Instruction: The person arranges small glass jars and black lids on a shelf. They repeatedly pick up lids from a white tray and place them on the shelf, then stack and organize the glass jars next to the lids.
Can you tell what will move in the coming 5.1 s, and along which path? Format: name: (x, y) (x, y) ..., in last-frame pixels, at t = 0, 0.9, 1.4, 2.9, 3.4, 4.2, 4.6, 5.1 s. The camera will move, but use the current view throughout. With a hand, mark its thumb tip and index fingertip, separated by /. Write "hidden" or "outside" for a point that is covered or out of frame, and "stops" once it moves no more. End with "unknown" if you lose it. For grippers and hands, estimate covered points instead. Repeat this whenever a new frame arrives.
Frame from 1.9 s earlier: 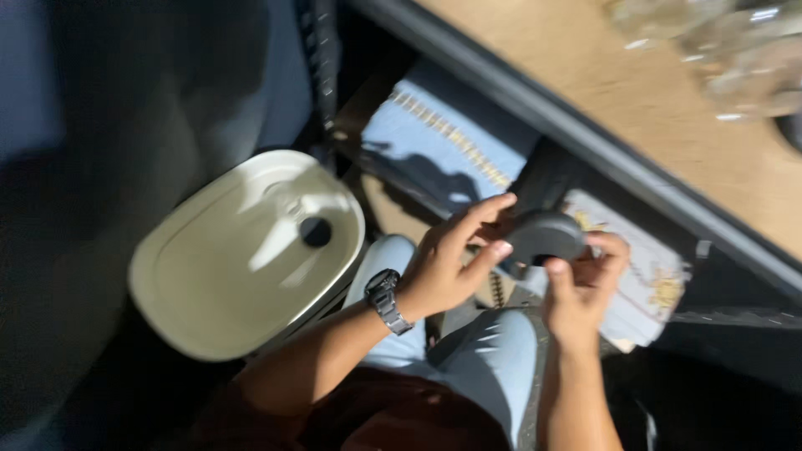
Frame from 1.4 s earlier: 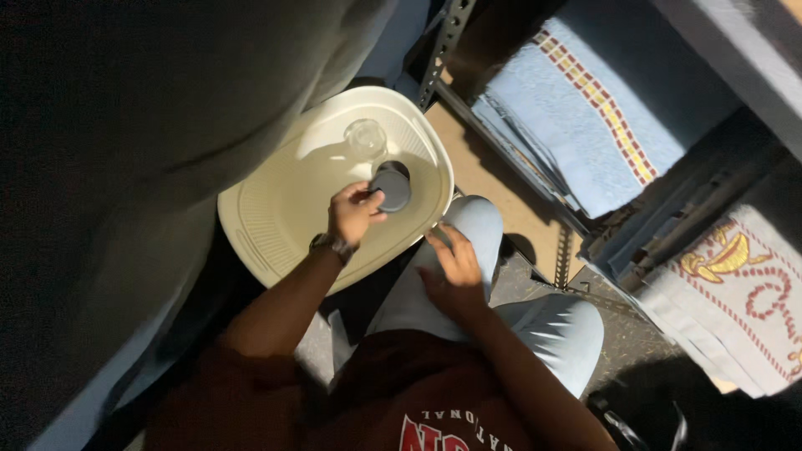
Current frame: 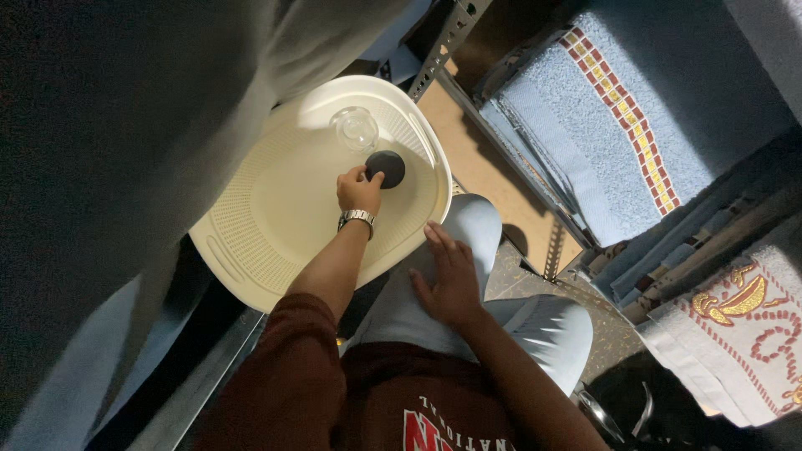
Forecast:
black round disc: (385, 169) (383, 167) (383, 167) (563, 329) stops
left hand: (382, 175)/(363, 170) (377, 169)/(361, 165) (380, 171)/(356, 169) outside outside outside outside outside
right hand: (412, 272)/(425, 228) (413, 269)/(423, 226) (416, 271)/(424, 230) outside outside outside outside outside

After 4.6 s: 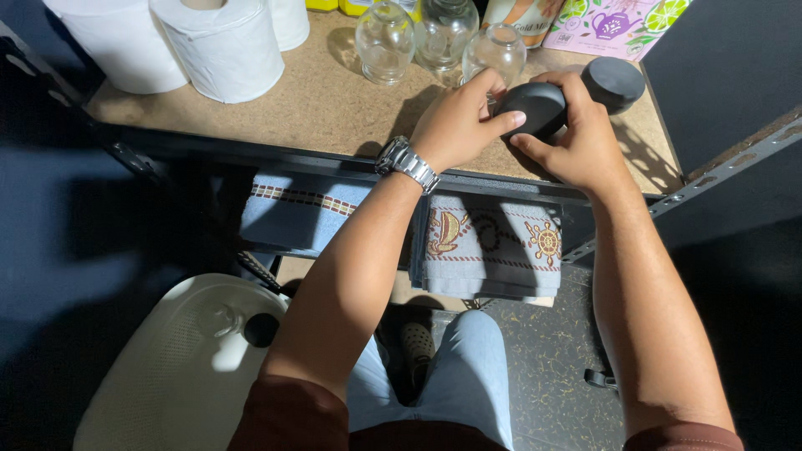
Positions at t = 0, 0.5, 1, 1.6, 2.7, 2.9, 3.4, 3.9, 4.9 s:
left hand: (519, 119)/(498, 101) (518, 119)/(497, 102) (518, 118)/(496, 103) (519, 117)/(496, 104) (520, 121)/(491, 120) stops

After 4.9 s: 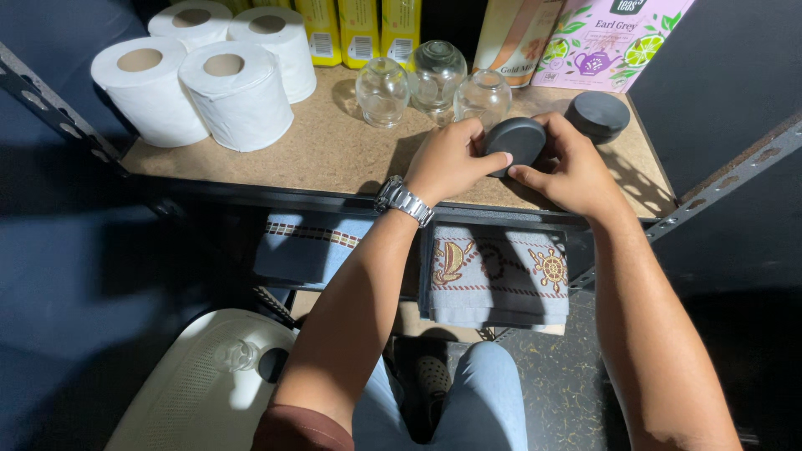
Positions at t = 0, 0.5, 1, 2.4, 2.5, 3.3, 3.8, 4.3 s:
black round disc: (515, 144) (514, 145) (513, 146) (520, 153) (520, 152) (494, 160) (503, 155) (501, 149)
left hand: (508, 158)/(481, 156) (509, 158)/(480, 157) (507, 158)/(480, 157) (520, 149)/(496, 159) (522, 152)/(501, 158) (507, 154)/(499, 122) (504, 169)/(498, 140) (508, 171)/(497, 146)
right hand: (514, 175)/(524, 133) (514, 174)/(523, 134) (514, 175)/(524, 134) (518, 176)/(528, 156) (516, 172)/(526, 152) (509, 195)/(510, 129) (508, 185)/(521, 134) (505, 168)/(517, 143)

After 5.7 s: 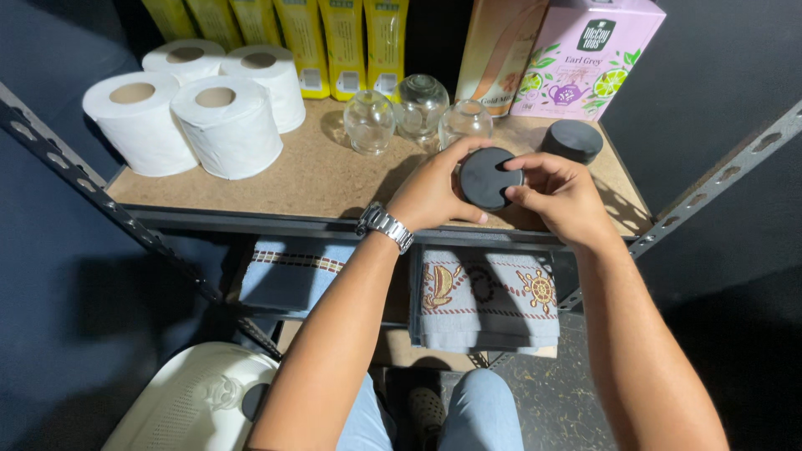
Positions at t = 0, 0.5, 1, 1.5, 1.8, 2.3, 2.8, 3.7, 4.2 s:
black round disc: (490, 178) (472, 182) (225, 365) (233, 425) (247, 415) (253, 411) (255, 404) stops
left hand: (482, 222)/(491, 142) (462, 218)/(474, 143) (217, 371)/(201, 352) (233, 431)/(228, 436) (248, 422)/(242, 429) (252, 417)/(245, 424) (241, 429)/(239, 438) (460, 196)/(441, 198) (497, 205)/(485, 194)
right hand: (505, 195)/(507, 166) (494, 201)/(514, 172) (259, 368)/(258, 333) outside/(242, 450) outside outside outside (521, 167)/(544, 140) (546, 150)/(601, 114)

